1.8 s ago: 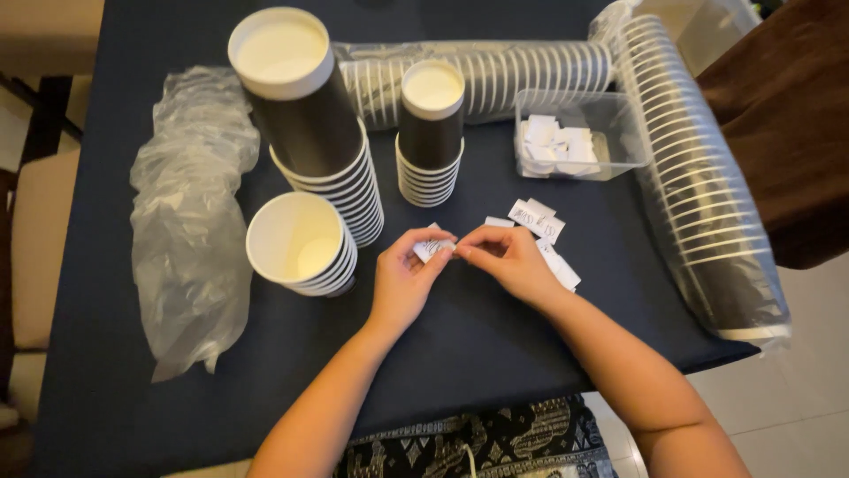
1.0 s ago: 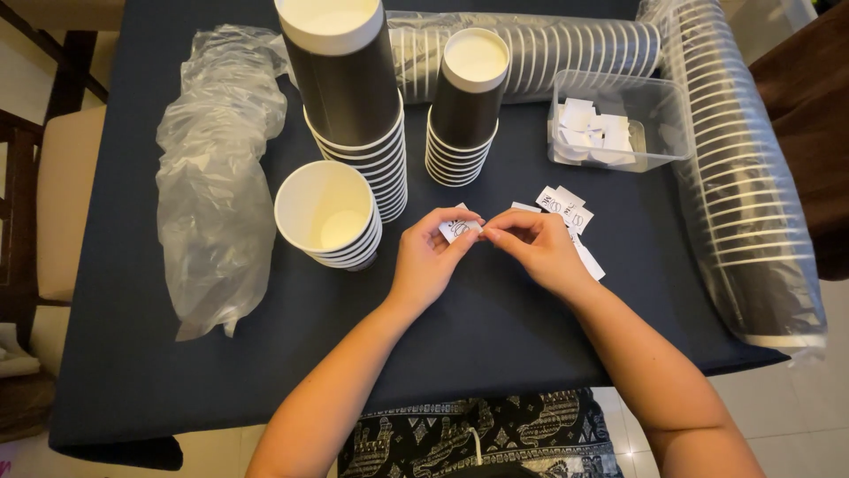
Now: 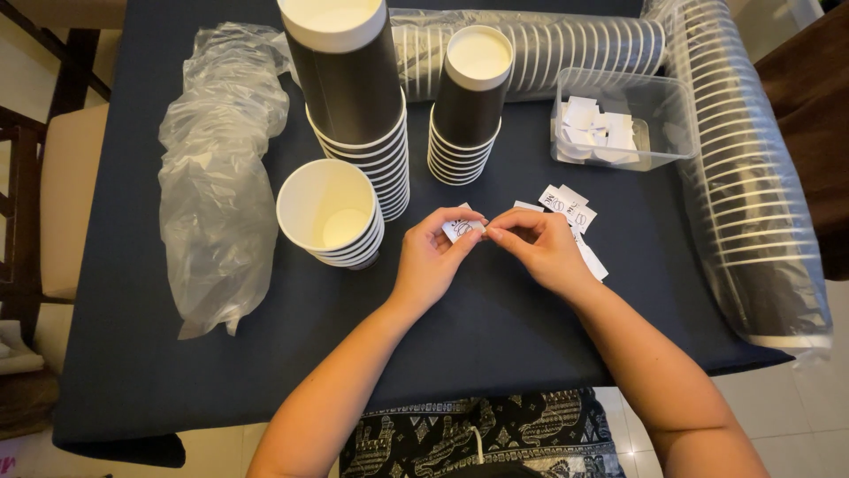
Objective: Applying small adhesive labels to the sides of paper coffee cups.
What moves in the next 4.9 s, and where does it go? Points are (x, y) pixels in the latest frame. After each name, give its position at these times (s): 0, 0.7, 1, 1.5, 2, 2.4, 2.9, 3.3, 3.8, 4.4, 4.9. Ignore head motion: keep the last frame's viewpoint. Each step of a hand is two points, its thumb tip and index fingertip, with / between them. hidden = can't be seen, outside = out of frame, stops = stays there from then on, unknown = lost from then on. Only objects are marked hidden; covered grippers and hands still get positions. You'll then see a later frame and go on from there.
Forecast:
white logo sticker: (462, 227) (475, 233) (480, 213) (478, 216) (496, 222) (494, 222) (482, 4) (615, 80) (532, 294) (564, 232) (540, 221)
small black paper cup: (472, 88) (472, 88) (472, 88) (472, 88) (472, 88) (472, 88) (464, 113) (520, 174) (517, 201) (454, 220) (466, 227)
small black paper cup: hidden hidden hidden hidden hidden hidden hidden (468, 215) (480, 123) stops
stack of small black paper cups: (458, 159) (458, 159) (458, 159) (458, 159) (458, 159) (458, 159) (455, 187) (466, 232) (464, 177) stops
white sticker backing paper: hidden hidden hidden (491, 212) (603, 120) stops
left hand: (481, 233)/(482, 214) (492, 241)/(488, 225) (474, 220)/(478, 222) (458, 212)/(460, 212) (482, 236)/(476, 205) (481, 243)/(485, 209) (492, 236)/(426, 180) (497, 243)/(449, 179) (458, 230)/(456, 214) (480, 245)/(467, 198) (504, 259)/(453, 203)
right hand: (490, 235)/(485, 233) (482, 236)/(484, 237) (497, 225)/(498, 227) (502, 222)/(504, 216) (542, 181)/(526, 178) (508, 213)/(512, 207) (436, 111)/(504, 10) (515, 201)/(626, 75) (504, 264)/(554, 324) (475, 276)/(566, 222) (545, 224)/(561, 213)

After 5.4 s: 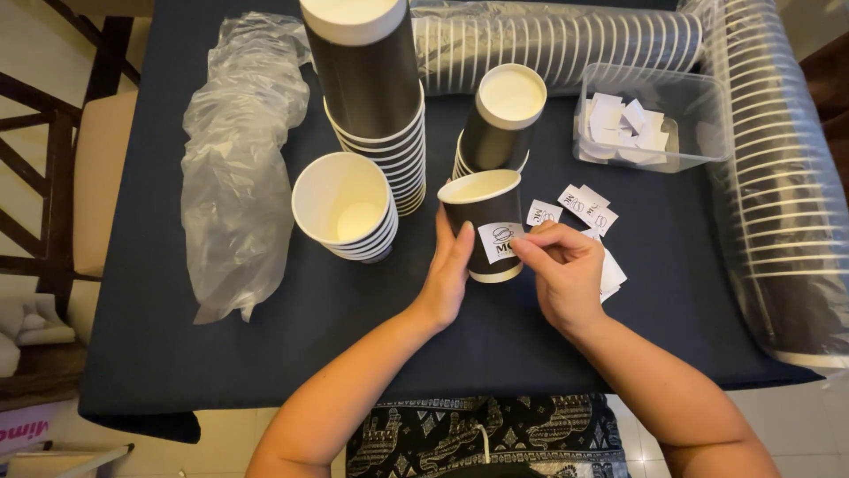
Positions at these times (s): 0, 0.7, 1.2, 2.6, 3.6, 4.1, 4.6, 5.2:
white logo sticker: (543, 214) (543, 214) (543, 214) (543, 214) (504, 219) (487, 209) stops
small black paper cup: (486, 226) (487, 227) (496, 234) (338, 162) (338, 187) stops
left hand: (470, 224)/(451, 186) (493, 242)/(457, 189) (489, 243)/(470, 192) (459, 231)/(472, 212) (497, 235)/(490, 213) (496, 229)/(486, 212) stops
right hand: (512, 246)/(522, 243) (507, 243)/(520, 240) (513, 229)/(537, 232) (308, 226)/(390, 118) (519, 227)/(512, 226) (504, 234)/(504, 226) stops

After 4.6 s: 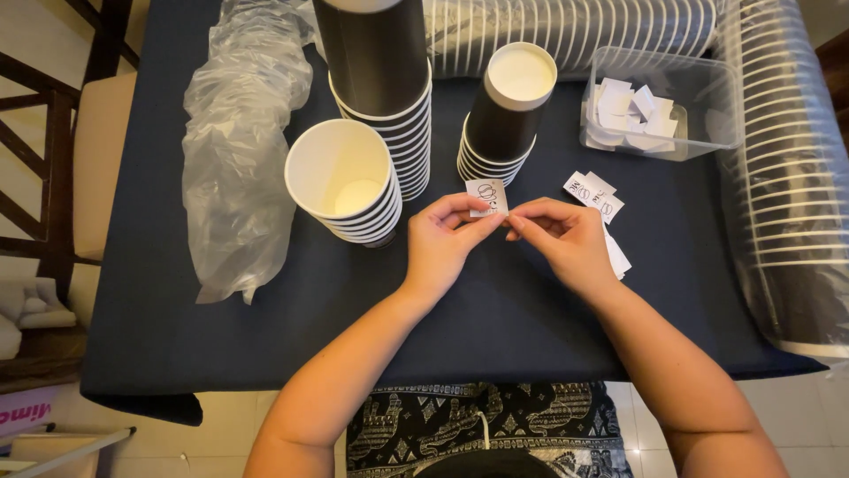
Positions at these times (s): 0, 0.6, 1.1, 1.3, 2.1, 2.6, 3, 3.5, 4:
white logo sticker: (487, 198) (488, 199) (509, 207) (501, 204) (523, 202) outside (529, 146) (511, 319) (618, 206)
small black paper cup: (509, 102) (509, 102) (509, 102) (509, 102) (509, 102) (510, 103) (598, 67) (489, 205) (499, 220)
stack of small black paper cups: (490, 163) (490, 163) (490, 163) (490, 163) (490, 163) (495, 157) (490, 137) (488, 157) (488, 157)
white sticker backing paper: hidden hidden hidden (527, 195) (646, 106) stops
left hand: (499, 219)/(484, 205) (501, 219)/(486, 205) (504, 220)/(502, 214) (479, 200)/(478, 202) (515, 231)/(504, 210) (524, 156)/(467, 92) (522, 152)/(449, 90) (475, 205)/(487, 182) (466, 197)/(522, 207)
right hand: (513, 222)/(510, 217) (512, 221)/(511, 219) (509, 227)/(511, 227) (545, 194)/(548, 196) (537, 208)/(542, 204) (475, 98)/(561, 16) (546, 119)/(798, 33) (473, 277)/(525, 305) (641, 201)/(622, 205)

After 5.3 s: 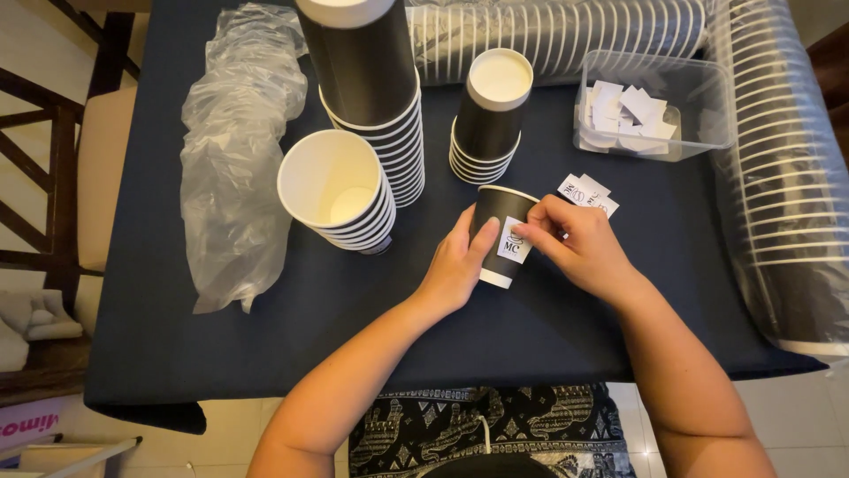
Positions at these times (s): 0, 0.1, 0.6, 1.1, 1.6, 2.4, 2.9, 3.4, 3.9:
white logo sticker: hidden hidden hidden hidden hidden hidden hidden (565, 180) (502, 223)
small black paper cup: (503, 236) (503, 236) (504, 235) (504, 230) (506, 232) (512, 152) (324, 165) stops
left hand: (500, 217)/(491, 206) (505, 221)/(491, 206) (507, 228)/(491, 206) (490, 221)/(496, 202) (486, 226)/(479, 188) (466, 206)/(473, 204) (458, 226)/(462, 177) (480, 211)/(484, 189) (500, 219)/(498, 196)
right hand: (519, 227)/(534, 234) (519, 229)/(534, 234) (518, 230)/(537, 234) (513, 243)/(548, 229) (503, 239)/(557, 216) (481, 210)/(640, 115) (380, 244)/(438, 161) (563, 198)/(568, 193) (512, 227)/(509, 231)

